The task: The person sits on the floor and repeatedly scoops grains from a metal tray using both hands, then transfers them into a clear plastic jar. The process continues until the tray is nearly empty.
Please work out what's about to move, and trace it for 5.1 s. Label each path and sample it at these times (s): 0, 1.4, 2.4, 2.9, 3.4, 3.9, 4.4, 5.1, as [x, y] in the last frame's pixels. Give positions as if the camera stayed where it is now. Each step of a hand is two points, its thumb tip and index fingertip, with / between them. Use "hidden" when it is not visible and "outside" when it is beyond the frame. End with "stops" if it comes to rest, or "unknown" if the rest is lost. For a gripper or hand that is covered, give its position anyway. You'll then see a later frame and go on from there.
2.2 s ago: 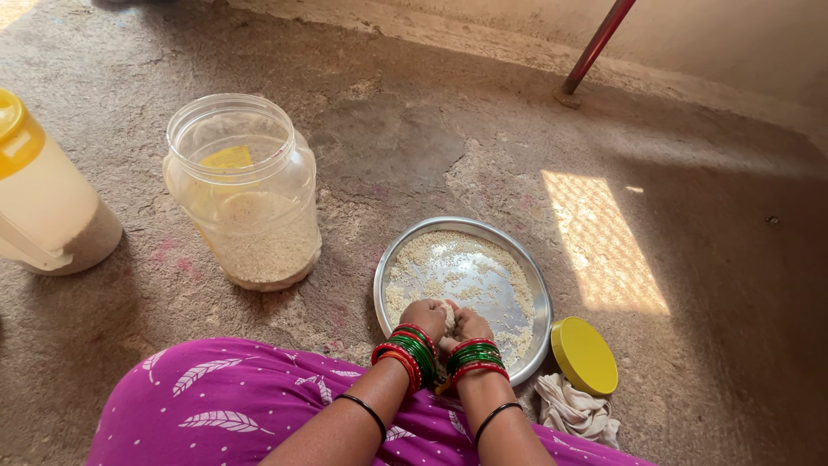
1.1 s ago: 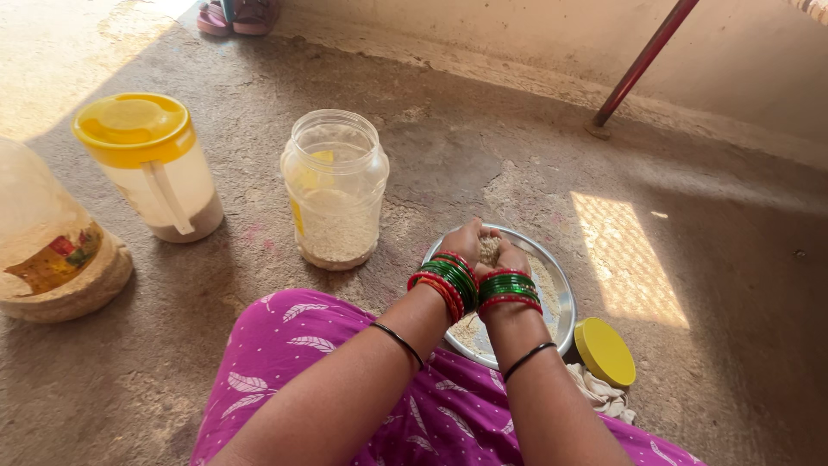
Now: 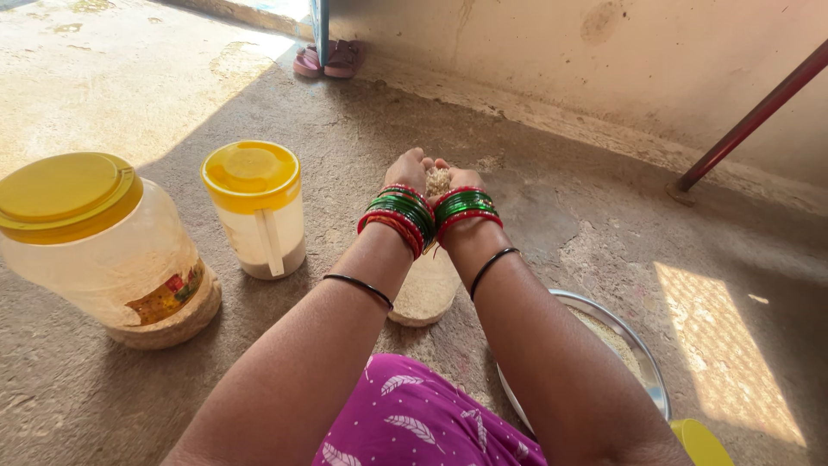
pale rice grains: [437, 183] [611, 344] [611, 344] [582, 316] [588, 351] [577, 357] [584, 361] [545, 289]
left hand: [416, 150]/[433, 158] [501, 173]/[497, 181] [566, 332]/[551, 335] [552, 322]/[543, 327] [537, 328]/[531, 326] [556, 340]/[558, 336] [567, 340]/[577, 341] [528, 258]/[539, 262]
right hand: [449, 167]/[436, 159] [498, 172]/[476, 179] [626, 364]/[658, 380] [566, 317]/[563, 302] [587, 356]/[583, 347] [563, 351]/[557, 341] [584, 353]/[573, 345] [550, 264]/[531, 252]

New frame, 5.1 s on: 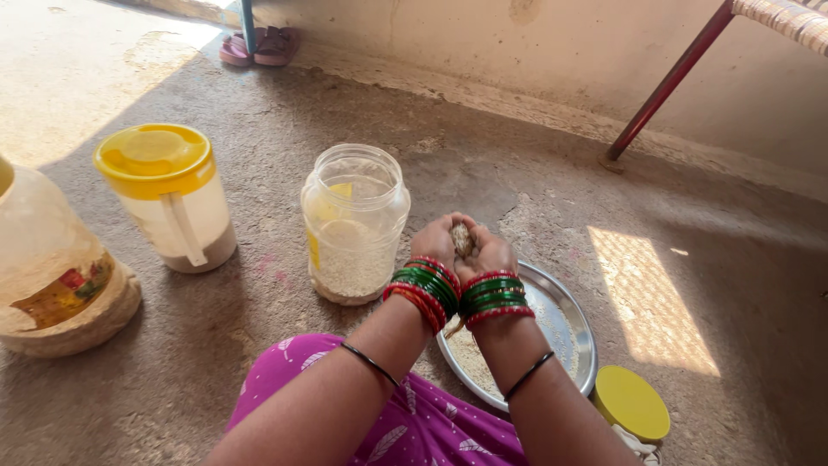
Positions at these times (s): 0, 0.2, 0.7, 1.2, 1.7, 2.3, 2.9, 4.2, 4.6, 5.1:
pale rice grains: [461, 238] [428, 200] [363, 142] [359, 148] [363, 160] [558, 306] [558, 306] [521, 326] [527, 318] [467, 226]
left hand: [455, 220]/[465, 222] [425, 177]/[434, 179] [356, 125]/[370, 122] [353, 125]/[365, 132] [360, 134]/[370, 149] [419, 116]/[429, 133] [499, 270]/[505, 281] [496, 300]/[507, 314] [503, 289]/[519, 302] [446, 190]/[465, 205]
right hand: [478, 225]/[459, 215] [450, 184]/[429, 174] [382, 135]/[373, 125] [383, 135]/[363, 139] [367, 145]/[357, 157] [419, 127]/[410, 134] [499, 276]/[490, 279] [522, 323]/[514, 314] [533, 309]/[523, 299] [479, 209]/[471, 201]

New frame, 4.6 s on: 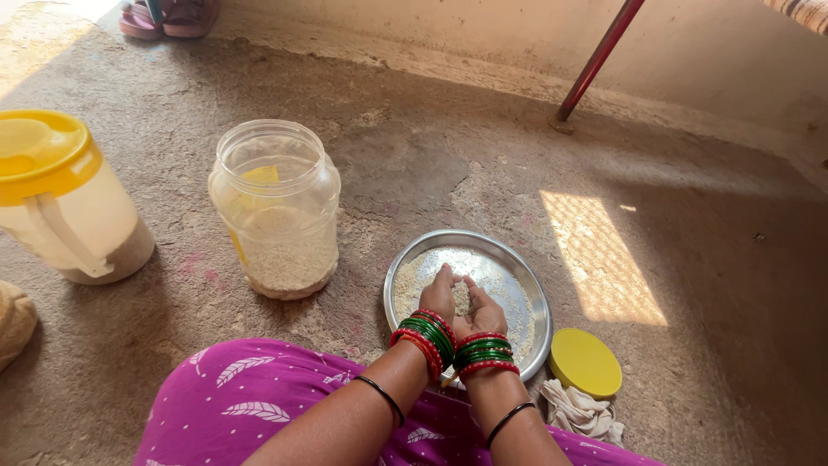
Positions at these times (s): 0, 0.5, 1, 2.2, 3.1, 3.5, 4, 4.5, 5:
pale rice grains: [461, 298] [374, 204] [225, 104] [253, 129] [385, 318] [385, 318] [423, 271] [409, 286] [435, 300]
left hand: [443, 267]/[462, 278] [367, 164]/[390, 180] [235, 61]/[267, 80] [263, 85]/[278, 102] [360, 93]/[353, 119] [449, 247]/[462, 263] [397, 240]/[405, 258] [388, 247]/[400, 257] [418, 263]/[414, 290]
right hand: [474, 285]/[465, 276] [406, 184]/[397, 175] [291, 88]/[276, 80] [270, 109]/[257, 113] [357, 106]/[326, 119] [456, 252]/[436, 259] [432, 256]/[434, 247] [404, 312]/[399, 301] [443, 314]/[435, 296]

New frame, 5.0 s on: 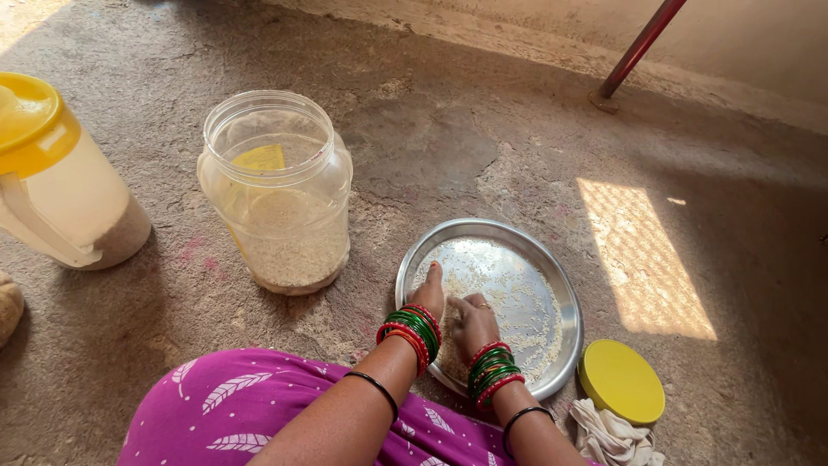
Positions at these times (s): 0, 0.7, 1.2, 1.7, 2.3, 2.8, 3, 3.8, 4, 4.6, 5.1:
pale rice grains: [450, 317] [440, 311] [450, 310] [403, 238] [223, 92] [235, 113] [246, 115] [255, 111] [314, 189] [437, 352] [437, 352]
left hand: [432, 265]/[426, 293] [418, 268]/[440, 288] [420, 268]/[455, 277] [386, 185]/[415, 194] [216, 34]/[259, 52] [224, 56]/[254, 80] [232, 55]/[254, 80] [235, 60]/[266, 86] [228, 59]/[250, 76] [418, 192]/[425, 202] [446, 252]/[457, 264]
right hand: [457, 323]/[449, 302] [462, 300]/[442, 294] [487, 294]/[462, 281] [456, 210]/[424, 199] [315, 59]/[276, 57] [288, 74]/[272, 93] [279, 70]/[286, 100] [271, 70]/[282, 99] [285, 64]/[274, 86] [460, 197]/[434, 197] [480, 259]/[459, 260]

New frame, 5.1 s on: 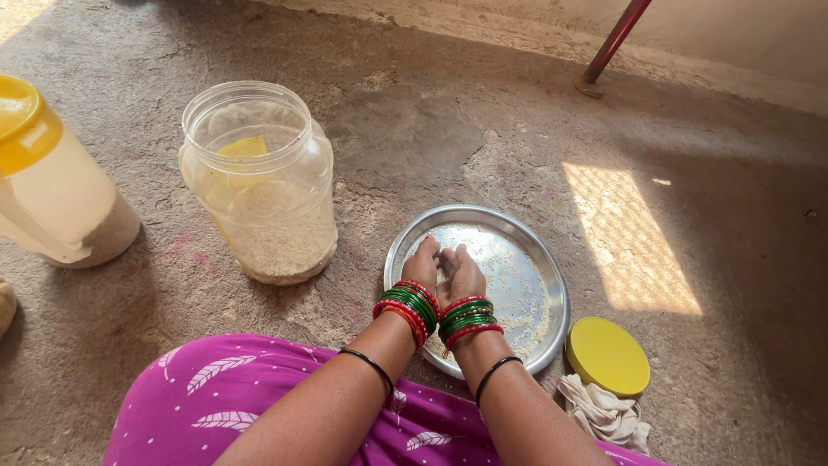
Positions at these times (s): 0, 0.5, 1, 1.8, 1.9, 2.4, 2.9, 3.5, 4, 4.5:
pale rice grains: [505, 298] [433, 293] [424, 301] [446, 312] [448, 311] [465, 311] [462, 306] [449, 270] [318, 129] [165, 62]
left hand: [430, 239]/[443, 250] [398, 237]/[413, 251] [415, 245]/[419, 257] [433, 318]/[433, 297] [435, 314]/[433, 299] [463, 314]/[464, 305] [460, 280]/[464, 291] [448, 240]/[459, 248] [317, 80]/[336, 97] outside/[179, 23]
right hand: [465, 244]/[444, 247] [453, 258]/[452, 248] [418, 297]/[415, 289] [444, 320]/[447, 302] [443, 313]/[446, 296] [466, 299]/[457, 301] [451, 301]/[449, 292] [444, 256]/[433, 251] [336, 106]/[316, 106] [211, 35]/[199, 50]

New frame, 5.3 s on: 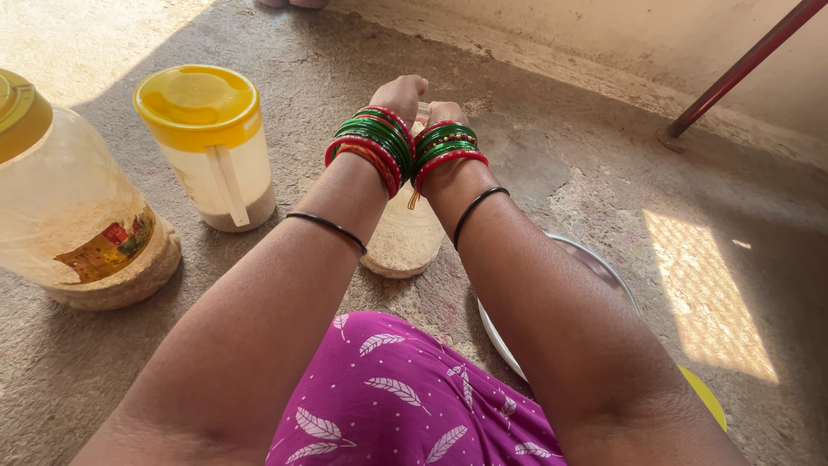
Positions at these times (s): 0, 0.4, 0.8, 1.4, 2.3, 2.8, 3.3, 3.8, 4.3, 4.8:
pale rice grains: [419, 124] [428, 119] [508, 219] [594, 328] [524, 310] [540, 337] [542, 337] [537, 331] [557, 329] [548, 323]
left hand: [421, 79]/[425, 93] [432, 79]/[428, 93] [461, 73]/[470, 96] [551, 273]/[540, 285] [525, 275]/[508, 287] [537, 307]/[514, 298] [535, 341]/[523, 323] [534, 337]/[525, 332] [563, 310]/[562, 309] [542, 300]/[550, 309]
right hand: [432, 109]/[413, 115] [438, 99]/[415, 109] [463, 85]/[437, 97] [554, 274]/[533, 285] [503, 302]/[502, 297] [537, 340]/[549, 326] [542, 334]/[540, 321] [535, 325]/[529, 322] [555, 325]/[543, 315] [562, 319]/[552, 307]

